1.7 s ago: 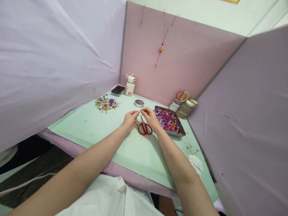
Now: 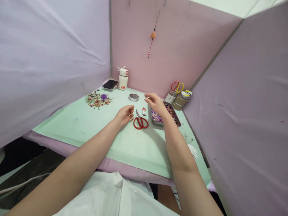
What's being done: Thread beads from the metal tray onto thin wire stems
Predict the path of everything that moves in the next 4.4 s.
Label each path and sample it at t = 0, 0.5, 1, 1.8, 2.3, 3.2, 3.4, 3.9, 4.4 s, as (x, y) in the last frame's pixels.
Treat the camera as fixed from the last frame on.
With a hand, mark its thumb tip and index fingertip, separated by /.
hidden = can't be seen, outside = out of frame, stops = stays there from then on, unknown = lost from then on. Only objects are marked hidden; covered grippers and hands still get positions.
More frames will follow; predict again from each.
right hand: (146, 100)/(144, 96) (139, 121)/(141, 119) (143, 122)/(147, 122) (141, 114)/(140, 115) (140, 108)/(138, 108) (136, 103)/(134, 103) (136, 102)/(135, 103) (137, 103)/(135, 103) (134, 105)/(133, 106)

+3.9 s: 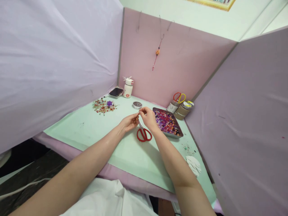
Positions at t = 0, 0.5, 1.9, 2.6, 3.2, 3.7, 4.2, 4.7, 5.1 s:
left hand: (138, 114)/(138, 114) (135, 113)/(136, 112) (136, 113)/(135, 112) (137, 112)/(136, 112) (137, 112)/(136, 113) (136, 111)/(134, 113) (139, 113)/(137, 113) (142, 116)/(140, 117) (145, 119)/(143, 121)
right hand: (141, 111)/(139, 111) (138, 113)/(137, 113) (137, 113)/(137, 116) (138, 113)/(139, 115) (138, 113)/(139, 114) (139, 114)/(139, 115) (141, 111)/(141, 111) (145, 118)/(143, 119) (144, 117)/(142, 118)

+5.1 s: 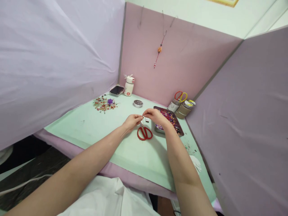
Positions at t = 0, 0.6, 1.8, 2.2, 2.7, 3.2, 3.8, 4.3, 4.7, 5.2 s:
left hand: (146, 117)/(144, 119) (145, 119)/(144, 121) (138, 121)/(142, 119) (144, 122)/(144, 122) (144, 119)/(143, 120) (142, 120)/(142, 120) (142, 119)/(142, 117) stops
right hand: (145, 115)/(143, 117) (145, 116)/(144, 118) (156, 104)/(154, 104) (155, 104)/(153, 104) (148, 113)/(143, 111) (144, 113)/(142, 114) (142, 117)/(142, 117) (141, 115)/(140, 113) (139, 114)/(139, 115) (144, 116)/(143, 118)

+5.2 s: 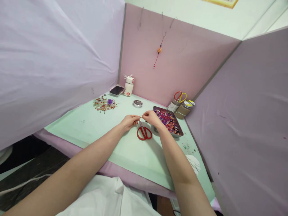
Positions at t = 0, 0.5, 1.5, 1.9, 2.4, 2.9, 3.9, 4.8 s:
right hand: (143, 117)/(143, 118) (144, 111)/(143, 112) (141, 115)/(141, 116) (139, 115)/(140, 115) (140, 115)/(140, 115) (140, 116)/(140, 116) (141, 113)/(141, 115) (141, 117)/(141, 113)

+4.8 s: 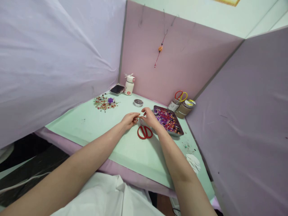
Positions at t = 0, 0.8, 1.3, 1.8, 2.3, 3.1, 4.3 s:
right hand: (141, 116)/(142, 112) (139, 112)/(139, 114) (140, 113)/(141, 115) (142, 114)/(142, 116) (142, 113)/(143, 116) (144, 111)/(144, 113) (143, 110)/(143, 113)

